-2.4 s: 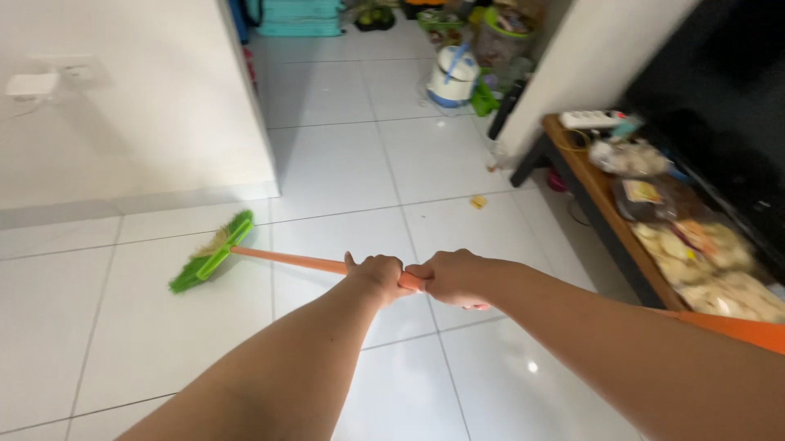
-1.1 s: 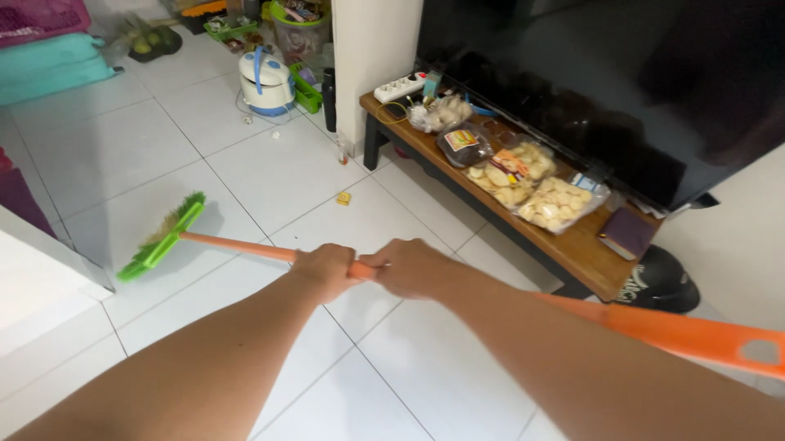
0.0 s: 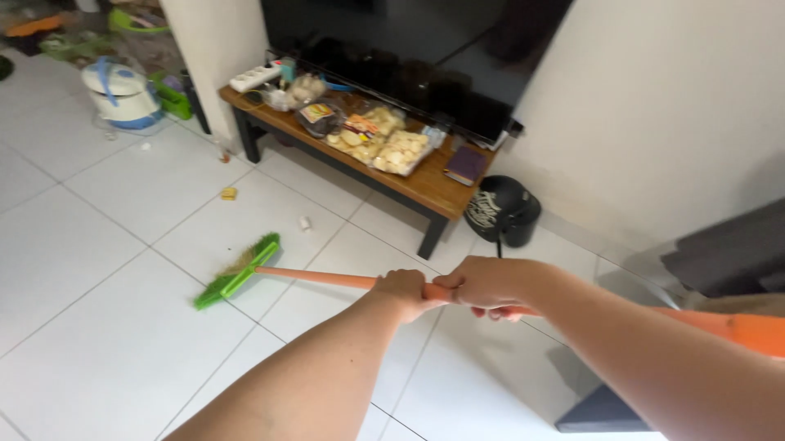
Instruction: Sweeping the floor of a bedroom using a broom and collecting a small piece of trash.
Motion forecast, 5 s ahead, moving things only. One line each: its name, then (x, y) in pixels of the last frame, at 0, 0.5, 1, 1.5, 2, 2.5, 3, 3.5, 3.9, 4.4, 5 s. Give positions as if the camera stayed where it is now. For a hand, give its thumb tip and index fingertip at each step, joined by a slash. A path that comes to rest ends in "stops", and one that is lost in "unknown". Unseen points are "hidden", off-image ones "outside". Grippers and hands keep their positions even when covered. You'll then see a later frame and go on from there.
green broom with orange handle: (356, 282) (382, 266) (161, 203) (180, 93) (104, 44) (87, 59) (110, 142) (107, 170) (132, 169) (201, 144) (214, 134)
small yellow container: (228, 194) (228, 194) (228, 194) (228, 194) (228, 194) (228, 194) (234, 200) (239, 206) (176, 161) (228, 111) (246, 106)
left hand: (458, 304)/(422, 312) (501, 273)/(464, 280) (274, 198)/(254, 207) (195, 97)/(180, 112) (127, 64)/(112, 59) (103, 81)/(84, 71) (121, 137)/(113, 147) (124, 124)/(124, 133) (148, 123)/(142, 131) (214, 100)/(211, 108) (231, 94)/(224, 99)
right hand: (441, 297)/(428, 296) (483, 263)/(476, 278) (243, 174)/(232, 180) (129, 87)/(144, 88) (94, 15)/(104, 28) (87, 65)/(83, 61) (129, 149)/(127, 122) (242, 208)/(234, 201) (177, 161)/(175, 155) (222, 111)/(221, 102) (251, 116)/(244, 94)

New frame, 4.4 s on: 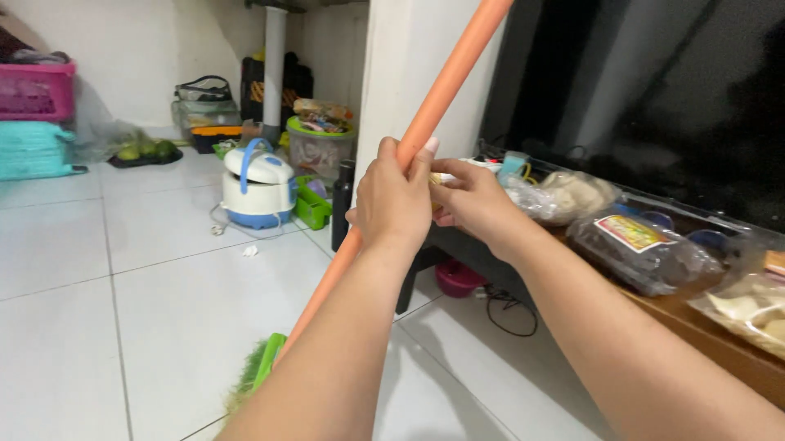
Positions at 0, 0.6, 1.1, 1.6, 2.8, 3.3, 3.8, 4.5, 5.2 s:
green broom with orange handle: (353, 243) (380, 233) (405, 284) (417, 347) (574, 180) (574, 172) (444, 205) (260, 252) (713, 404)
small yellow container: (437, 184) (466, 191) outside outside hidden (711, 246) stops
small white cup: outside outside outside outside (643, 204) (654, 215) stops
left hand: (433, 142)/(409, 168) (455, 151)/(427, 167) (511, 208)/(475, 216) (552, 293)/(510, 305) (601, 175)/(569, 182) (599, 174)/(568, 177) (433, 89)/(423, 88) (324, 290)/(348, 271) outside
right hand: (426, 182)/(422, 169) (471, 210)/(457, 172) outside outside (634, 200)/(649, 202) (703, 127)/(698, 133) (476, 103)/(488, 95) (432, 239)/(419, 253) unknown

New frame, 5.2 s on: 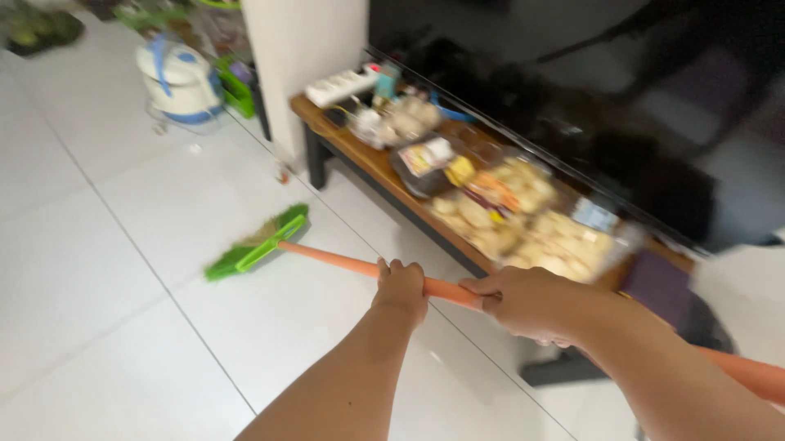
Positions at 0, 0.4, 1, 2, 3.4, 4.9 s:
green broom with orange handle: (365, 268) (593, 409) (427, 358) outside outside hidden
left hand: (424, 296)/(418, 285) outside/(667, 424) (518, 377)/(495, 347) outside outside unknown
right hand: (492, 304)/(463, 288) outside outside outside outside unknown

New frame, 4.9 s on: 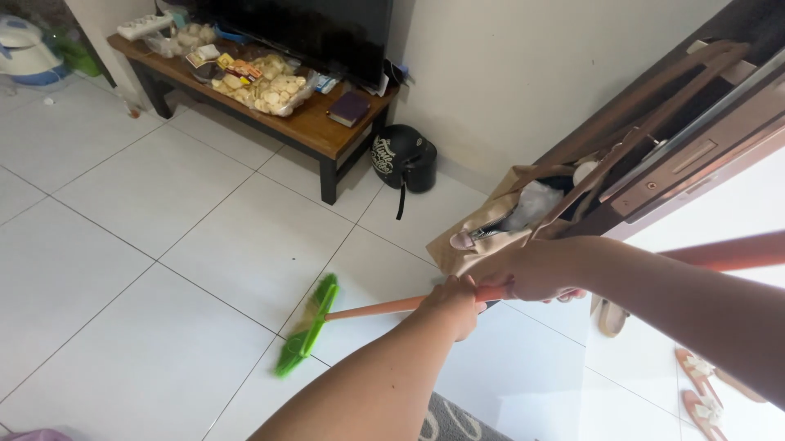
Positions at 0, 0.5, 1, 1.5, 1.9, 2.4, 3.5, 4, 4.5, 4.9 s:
green broom with orange handle: (405, 304) (241, 227) (252, 229) (388, 315) (442, 351) (355, 216) (405, 371) (435, 245) (465, 181) (441, 217)
dark brown door: (669, 172) (669, 172) (669, 172) (669, 172) (669, 172) (669, 172) (669, 172) (610, 151) (599, 142) (464, 180)
left hand: (484, 304)/(467, 293) (311, 246)/(305, 232) (276, 266)/(297, 238) (453, 369)/(447, 345) (530, 408)/(514, 387) (419, 262)/(420, 250) outside (460, 316)/(467, 308) (465, 224)/(463, 223) (428, 261)/(430, 266)
right hand: (504, 291)/(472, 293) (308, 227)/(302, 232) (288, 240)/(286, 245) (449, 350)/(442, 353) (534, 399)/(542, 422) (405, 244)/(425, 276) outside (477, 322)/(465, 314) (462, 211)/(464, 218) (426, 256)/(426, 261)

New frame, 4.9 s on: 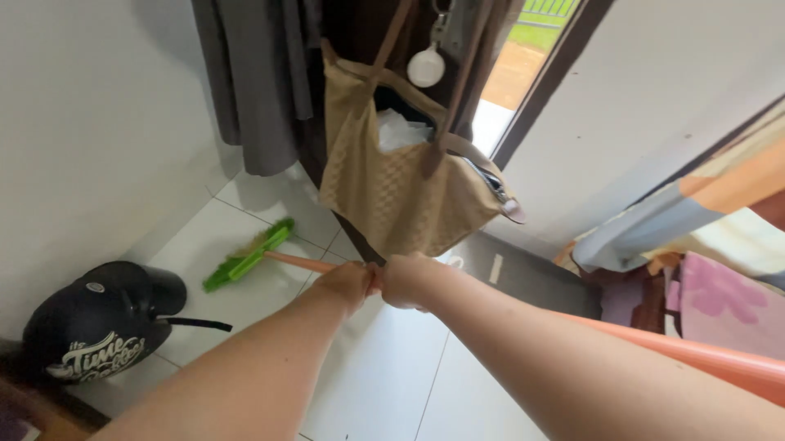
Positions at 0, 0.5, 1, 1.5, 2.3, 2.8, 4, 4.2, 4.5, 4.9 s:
green broom with orange handle: (325, 267) outside outside outside hidden hidden outside outside outside outside
left hand: (379, 289)/(379, 287) outside outside outside unknown
right hand: (402, 289)/(395, 289) outside outside outside unknown

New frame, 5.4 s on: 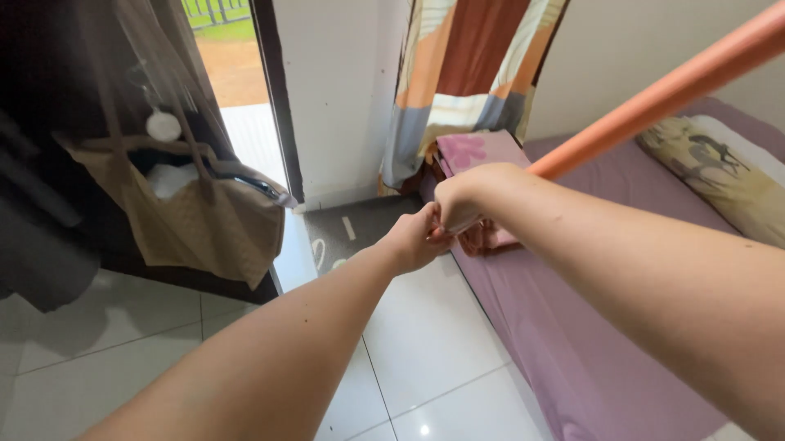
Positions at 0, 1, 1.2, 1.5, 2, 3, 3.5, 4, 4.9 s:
green broom with orange handle: (439, 230) (298, 76) (279, 68) (271, 73) (272, 95) (320, 118) (407, 144) (464, 140) (297, 64)
dark brown door: (123, 110) outside outside outside outside outside stops
left hand: (456, 246)/(447, 221) (263, 60)/(277, 43) (234, 54)/(242, 47) (237, 69)/(243, 56) (211, 82)/(223, 74) (338, 156)/(332, 117) (430, 147)/(409, 163) (501, 158)/(470, 182) (331, 99)/(323, 116)
right hand: (446, 238)/(454, 232) outside/(275, 27) outside/(255, 19) outside/(250, 23) (254, 25)/(252, 42) (305, 20)/(305, 39) outside outside outside

